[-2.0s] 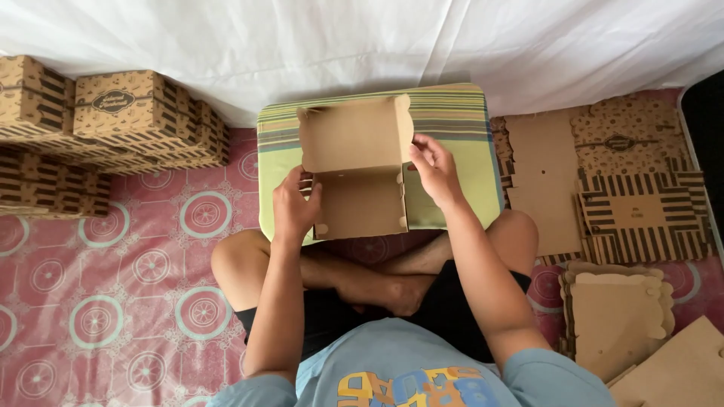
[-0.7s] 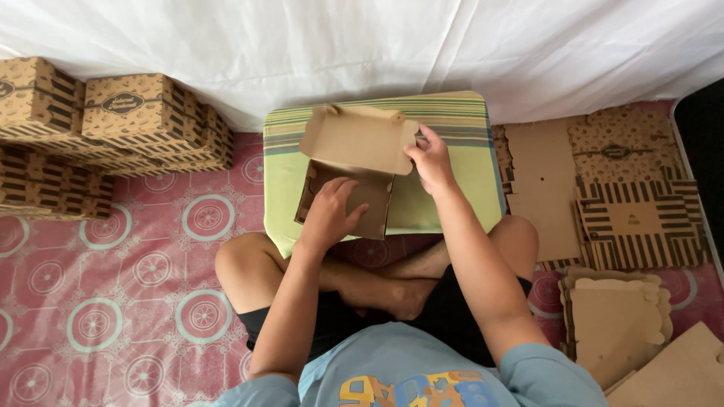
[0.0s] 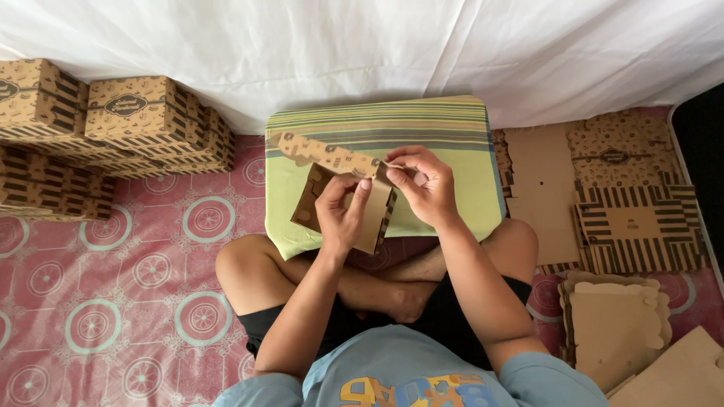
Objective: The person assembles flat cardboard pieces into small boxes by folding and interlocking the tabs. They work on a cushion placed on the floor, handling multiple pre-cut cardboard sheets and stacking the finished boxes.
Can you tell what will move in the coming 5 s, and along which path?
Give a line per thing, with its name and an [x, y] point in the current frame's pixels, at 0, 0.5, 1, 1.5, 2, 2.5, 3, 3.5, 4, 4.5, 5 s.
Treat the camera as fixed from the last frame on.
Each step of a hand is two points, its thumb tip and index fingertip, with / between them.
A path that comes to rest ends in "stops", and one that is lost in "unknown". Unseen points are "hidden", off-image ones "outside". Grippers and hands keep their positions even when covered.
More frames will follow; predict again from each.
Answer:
printed brown cardboard box: [342, 190] [335, 192] [334, 198] [335, 196] [337, 198] [337, 196] [335, 197] [355, 194] [386, 188] [396, 200] [412, 206]
left hand: [369, 182]/[367, 181] [364, 188]/[364, 187] [365, 198]/[367, 195] [372, 199]/[363, 190] [379, 202]/[374, 193] [377, 200]/[374, 193] [374, 204]/[373, 207] [333, 197]/[323, 195] [332, 179]/[334, 168] [347, 183]/[338, 172] [361, 194]/[358, 178]
right hand: [387, 170]/[390, 165] [381, 181]/[380, 173] [378, 191]/[375, 186] [376, 192]/[376, 184] [382, 197]/[381, 189] [378, 204]/[377, 199] [372, 207]/[378, 198] [412, 178]/[415, 165] [436, 151]/[434, 130] [396, 189]/[401, 178] [370, 187]/[373, 186]

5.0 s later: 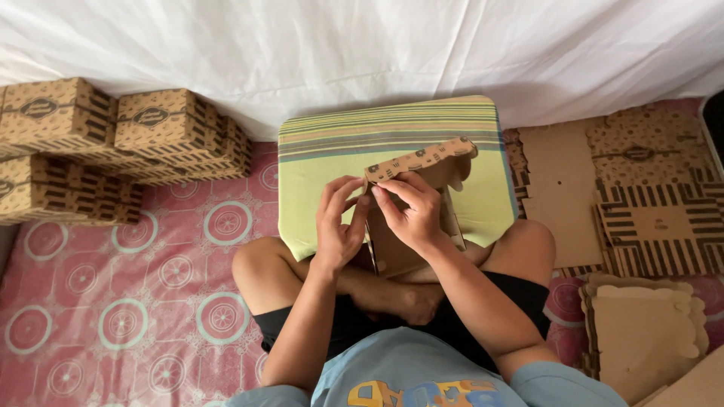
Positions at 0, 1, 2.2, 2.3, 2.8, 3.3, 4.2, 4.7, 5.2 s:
printed brown cardboard box: [416, 206] [415, 204] [421, 209] [422, 210] [427, 210] [428, 217] [430, 216] [406, 202] [403, 199]
left hand: [366, 195]/[363, 179] [362, 192]/[364, 188] [368, 194]/[367, 195] [369, 194]/[369, 196] [375, 201]/[375, 202] [371, 203]/[371, 203] [380, 205]/[368, 183] [347, 174]/[347, 166] [362, 182]/[358, 168]
right hand: [374, 187]/[377, 187] [376, 188]/[378, 187] [378, 198]/[374, 200] [379, 198]/[376, 198] [383, 200]/[382, 200] [380, 207]/[379, 206] [385, 203]/[373, 203] [469, 169]/[478, 148] [441, 162]/[439, 159]

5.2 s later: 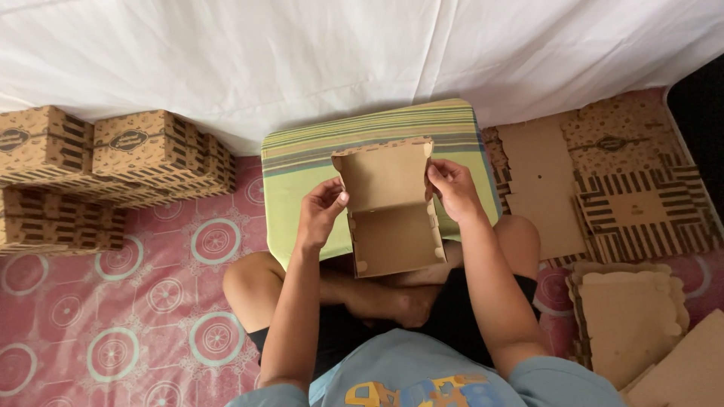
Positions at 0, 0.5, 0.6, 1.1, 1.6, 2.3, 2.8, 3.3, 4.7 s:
printed brown cardboard box: [390, 208] [386, 203] [383, 206] [376, 197] stops
left hand: [348, 194]/[343, 180] [350, 195]/[345, 181] [352, 200]/[347, 188] [340, 180]/[320, 157] [316, 175]/[314, 153] [321, 208]/[336, 187] [317, 189]/[329, 191] [341, 203]/[325, 171] [352, 236]/[326, 216]
right hand: [424, 169]/[422, 166] [421, 184]/[419, 175] [417, 186]/[417, 183] [409, 164]/[414, 148] [426, 153]/[424, 129] [437, 156]/[423, 162] [428, 164]/[428, 156] [420, 174]/[423, 168] [416, 219]/[426, 204]

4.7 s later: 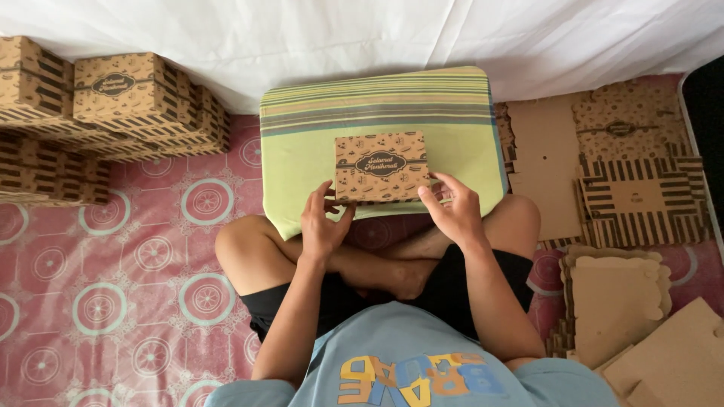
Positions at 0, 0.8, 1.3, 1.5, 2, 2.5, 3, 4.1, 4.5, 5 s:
left hand: [352, 204]/[327, 181] [344, 202]/[319, 190] [347, 205]/[323, 186] [347, 202]/[321, 185] [351, 203]/[308, 180] [351, 188]/[331, 180] [356, 191]/[343, 188] [346, 136]/[345, 109] [351, 135]/[352, 113] [365, 134]/[368, 112]
right hand: [421, 190]/[432, 175] [369, 198]/[361, 188] [364, 190]/[354, 182] [363, 191]/[354, 178] [360, 189]/[351, 178] [379, 190]/[380, 173] [422, 176]/[440, 149] [416, 177]/[431, 148] [416, 174]/[433, 143] [415, 173]/[434, 142]

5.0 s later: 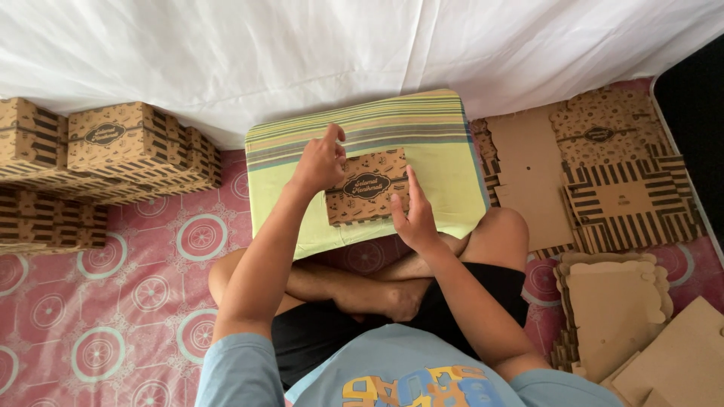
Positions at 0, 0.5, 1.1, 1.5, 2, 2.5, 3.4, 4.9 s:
left hand: [344, 162]/[344, 142] [357, 161]/[363, 138] [373, 157]/[377, 135] [393, 152]/[398, 115] [410, 152]/[413, 127] [368, 179]/[357, 164] [334, 224]/[333, 216] [331, 222]/[332, 214]
right hand: [393, 196]/[409, 165] [393, 197]/[409, 165] [392, 196]/[407, 165] [392, 195]/[408, 165] [391, 194]/[406, 163] [390, 197]/[411, 166] [340, 220]/[336, 224] [377, 207]/[372, 211]

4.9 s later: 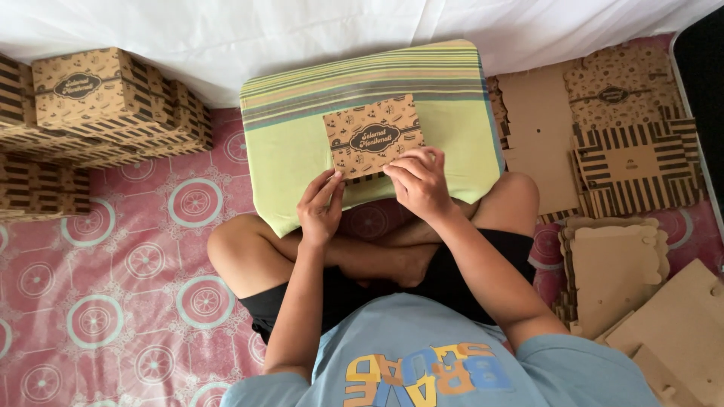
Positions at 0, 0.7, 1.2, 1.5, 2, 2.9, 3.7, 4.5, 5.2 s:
printed brown cardboard box: [374, 139] [372, 136] [373, 137] [372, 134] [349, 176] [53, 70] [87, 83] stops
flat die-cut cardboard sheet: [537, 142] [537, 142] [537, 142] [537, 142] [537, 142] [537, 142] [537, 142] [542, 126] [562, 178]
left hand: [341, 182]/[342, 172] [340, 180]/[340, 172] [343, 168]/[303, 146] [357, 129]/[330, 118] [326, 210]/[290, 203] [46, 91]/[42, 126] [218, 218]/[205, 222] [207, 229]/[213, 229] [350, 243]/[368, 225]
right hand: [391, 166]/[386, 170] [413, 157]/[406, 158] [418, 142]/[432, 110] [393, 117]/[415, 111] [381, 180]/[398, 151] [486, 228]/[511, 208] [538, 197]/[562, 185] [554, 168]/[557, 182] [661, 223]/[638, 223]

